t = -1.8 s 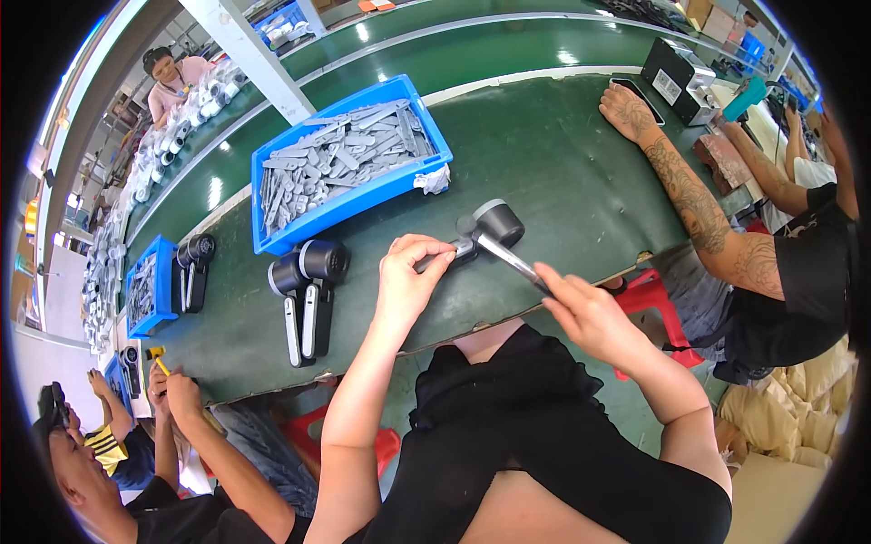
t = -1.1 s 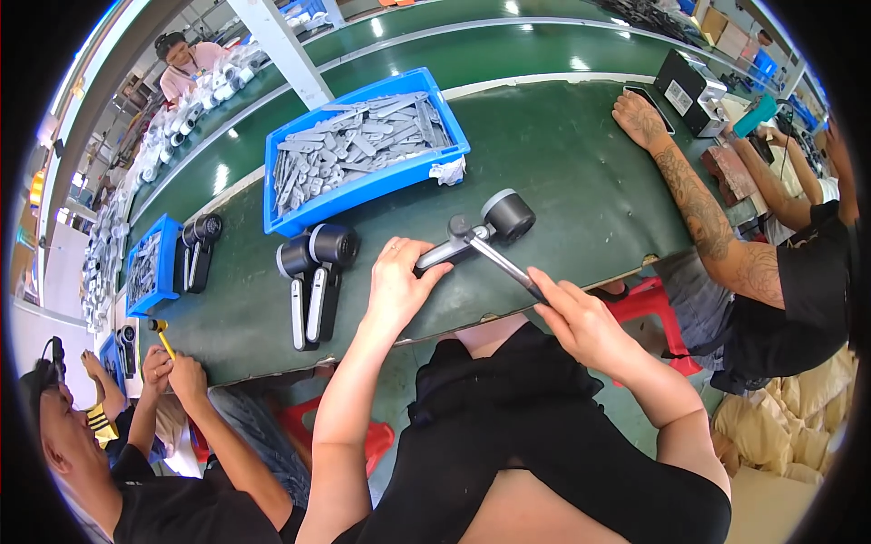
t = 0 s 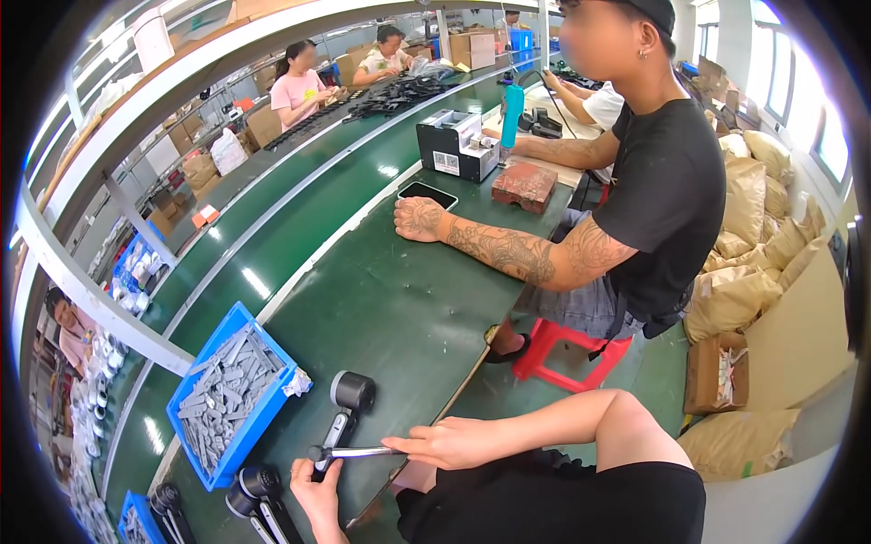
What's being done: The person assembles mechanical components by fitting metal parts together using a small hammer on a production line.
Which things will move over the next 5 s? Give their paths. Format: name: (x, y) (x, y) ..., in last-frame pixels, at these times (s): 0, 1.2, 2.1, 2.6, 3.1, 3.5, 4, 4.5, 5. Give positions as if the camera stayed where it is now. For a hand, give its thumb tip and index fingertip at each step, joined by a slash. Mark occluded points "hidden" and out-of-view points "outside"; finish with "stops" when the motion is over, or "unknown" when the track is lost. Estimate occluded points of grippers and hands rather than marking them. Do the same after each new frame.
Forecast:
small mallet with black grip: (365, 452) (369, 444) (387, 407) (381, 409) (365, 446) (376, 380) (358, 368) (332, 326) (310, 343)
black handheld fan: (340, 424) (340, 424) (347, 418) (348, 423) (347, 415) (332, 442) (280, 511) (243, 541) (220, 529)
left hand: (339, 465)/(323, 460) (338, 463)/(320, 452) (344, 458)/(326, 451) (348, 459)/(330, 450) (346, 454)/(325, 443) (337, 465)/(317, 467) (294, 533)/(274, 536) outside (216, 439)/(195, 430)
right hand: (420, 462)/(383, 439) (418, 454)/(383, 430) (434, 427)/(407, 401) (429, 428)/(399, 405) (419, 452)/(386, 432) (414, 409)/(395, 377) (398, 398)/(379, 370) (349, 353)/(337, 336) (309, 352)/(311, 354)

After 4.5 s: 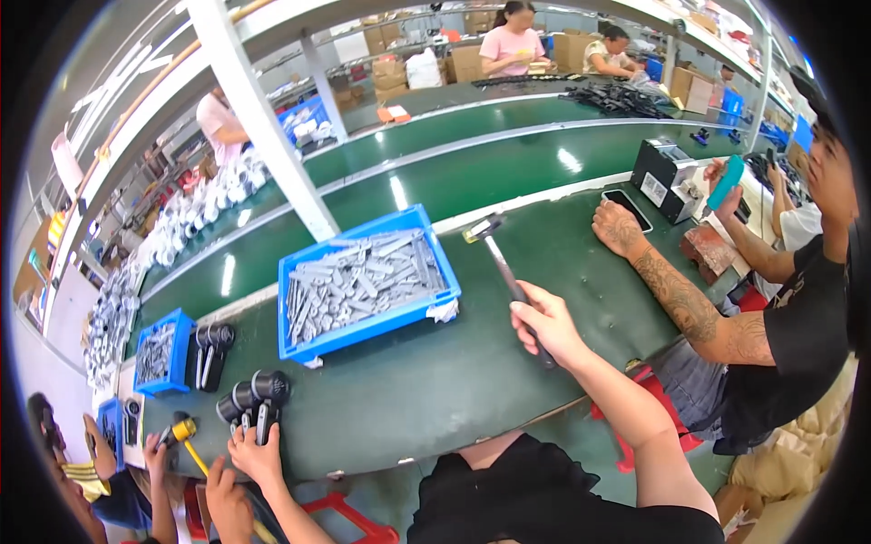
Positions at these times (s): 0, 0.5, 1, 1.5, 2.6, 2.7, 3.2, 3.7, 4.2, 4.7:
small mallet with black grip: (508, 276) (466, 278) (468, 293) (491, 318) (490, 318) (491, 314) (451, 287) (444, 283) (444, 291) (468, 295)
black handheld fan: (268, 411) (260, 388) stops
left hand: (272, 430)/(255, 432) (320, 313)/(302, 294) (386, 296)/(360, 272) (337, 279)/(305, 269) (332, 281)/(303, 280) (338, 275)/(310, 275) (334, 271)/(298, 257) (348, 275)/(331, 232) (350, 270)/(338, 230) (353, 316)/(335, 271)
right hand: (511, 309)/(504, 287) (460, 285)/(462, 288) (463, 306)/(463, 308) (473, 300)/(466, 289) (468, 299)/(459, 285) (470, 298)/(462, 288) (445, 300)/(442, 298) (440, 297)/(436, 295) (443, 304)/(439, 301) (460, 302)/(452, 298)

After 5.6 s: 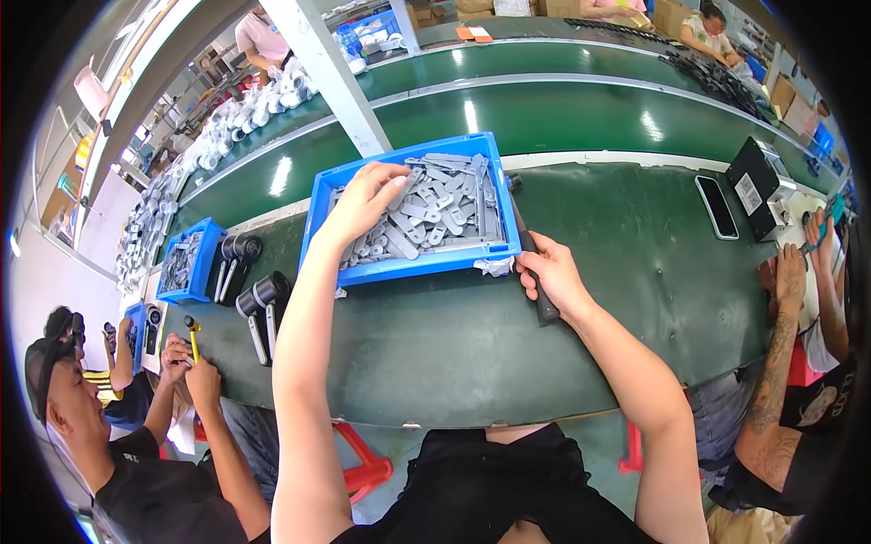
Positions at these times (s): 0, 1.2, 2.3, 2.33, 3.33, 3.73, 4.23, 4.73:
small mallet with black grip: (527, 245) (532, 246) (509, 241) (510, 240) (524, 273) (660, 416) (690, 418) (672, 399)
black handheld fan: hidden hidden hidden hidden (686, 278) (686, 278) (686, 278) (607, 290)
left hand: (403, 186)/(405, 177) (424, 200)/(429, 174) (413, 195)/(416, 186) (413, 195)/(414, 186) (473, 231)/(482, 215) (604, 293)/(613, 275) (663, 296)/(658, 250) (562, 312)/(571, 296)
right hand: (520, 255)/(514, 251) (523, 256)/(516, 251) (502, 252)/(498, 250) (501, 252)/(498, 249) (529, 351)/(537, 282) (621, 464)/(661, 422) (647, 458)/(686, 422) (636, 443)/(671, 402)

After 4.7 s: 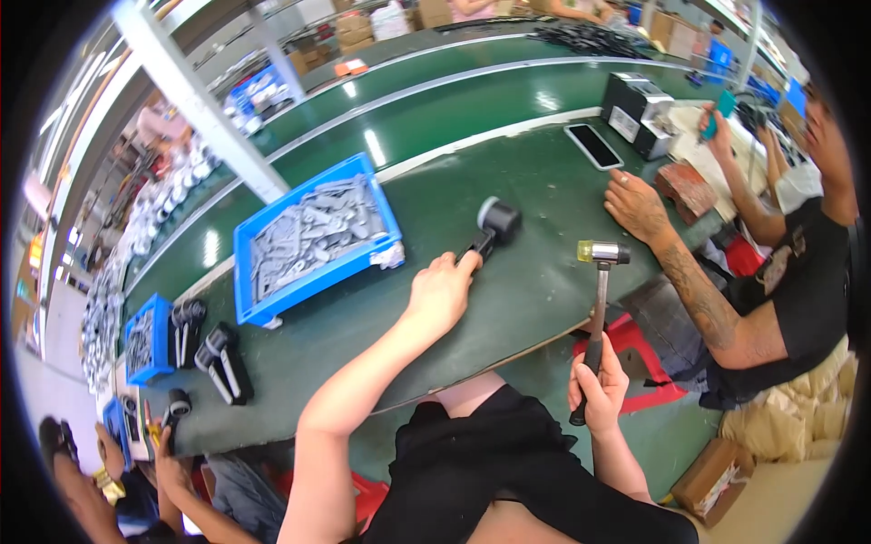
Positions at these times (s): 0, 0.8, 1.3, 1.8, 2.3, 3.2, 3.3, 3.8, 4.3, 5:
small mallet with black grip: (597, 320) (510, 267) (498, 316) (480, 350) (490, 350) (455, 335) (455, 339) (450, 350) (434, 361) (420, 365)
black handheld fan: (485, 242) (389, 329) (389, 329) (405, 334) (408, 332) (407, 331) (406, 331) (418, 328) stops
gray handle cover strip: hidden (321, 219) (332, 295) (379, 337) (383, 339) (385, 338) stops
left hand: (468, 281)/(471, 264) (336, 226)/(335, 215) (353, 301)/(341, 290) (393, 340)/(381, 317) (394, 337)/(398, 318) (401, 332)/(396, 326) (400, 332)/(396, 326) (408, 346)/(392, 323) (407, 347)/(394, 331) (394, 355)/(382, 336)
right hand: (579, 370)/(598, 323) (502, 314)/(509, 271) (503, 371)/(500, 321) (490, 399)/(482, 354) (498, 404)/(496, 357) (486, 393)/(472, 349) (486, 394)/(471, 350) (489, 398)/(474, 357) (483, 407)/(464, 366) (462, 409)/(440, 369)

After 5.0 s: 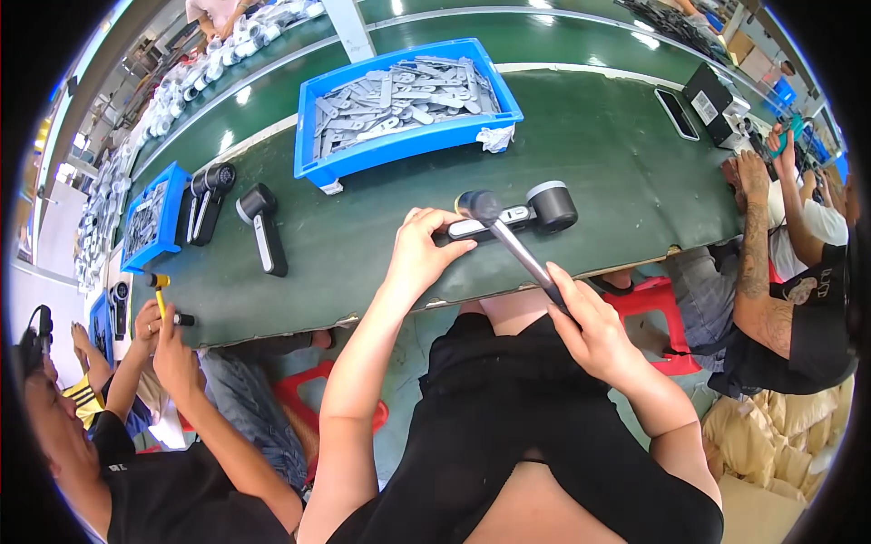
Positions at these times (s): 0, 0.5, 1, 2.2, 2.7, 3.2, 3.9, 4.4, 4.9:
small mallet with black grip: (523, 254) (520, 250) (515, 248) (509, 261) (564, 244) (568, 227) (627, 222) (606, 209) (605, 208)
black handheld fan: (510, 219) (510, 215) (508, 215) (509, 215) (509, 215) (485, 211) (308, 244) stops
black handheld fan: hidden hidden hidden hidden hidden (624, 150) (624, 150) (513, 177) (465, 207)
gray handle cover strip: (489, 222) (487, 219) (485, 219) (495, 216) (494, 216) (487, 210) (291, 258) stops
left hand: (468, 247)/(459, 224) (469, 248)/(461, 224) (469, 246)/(461, 222) (468, 249)/(460, 227) (466, 246)/(461, 221) (456, 234)/(461, 206) (530, 203)/(515, 155) (490, 200)/(501, 176) (372, 97)/(359, 98)
right hand: (555, 313)/(551, 260) (559, 309)/(551, 262) (554, 304)/(546, 255) (555, 315)/(547, 269) (589, 298)/(590, 252) (583, 285)/(589, 241) (631, 262)/(633, 228) (605, 251)/(608, 218) (603, 249)/(605, 215)

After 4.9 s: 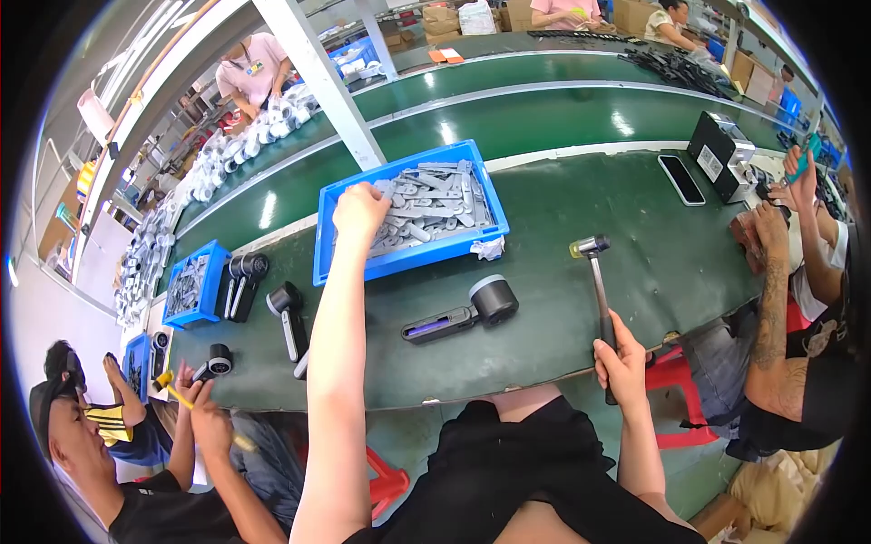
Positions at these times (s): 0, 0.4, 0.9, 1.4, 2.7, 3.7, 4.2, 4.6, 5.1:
small mallet with black grip: (602, 302) (604, 308) (584, 323) (515, 333) (507, 329) (469, 353) (456, 355) (483, 348) (514, 336)
black handheld fan: (461, 316) (461, 316) (467, 312) (470, 310) stops
gray handle cover strip: (382, 192) (415, 247) (451, 314) stops
left hand: (387, 200)/(377, 200) (409, 259)/(413, 243) (447, 315)/(452, 300) (451, 316)/(455, 300) (444, 333)/(432, 315) (451, 336)/(437, 321) stops
right hand: (598, 343)/(602, 308) (600, 351)/(608, 315) (583, 373)/(590, 331) (542, 380)/(538, 338) (533, 381)/(525, 338) (511, 390)/(494, 352) (504, 389)/(483, 353) (521, 389)/(504, 351) (543, 382)/(534, 342)

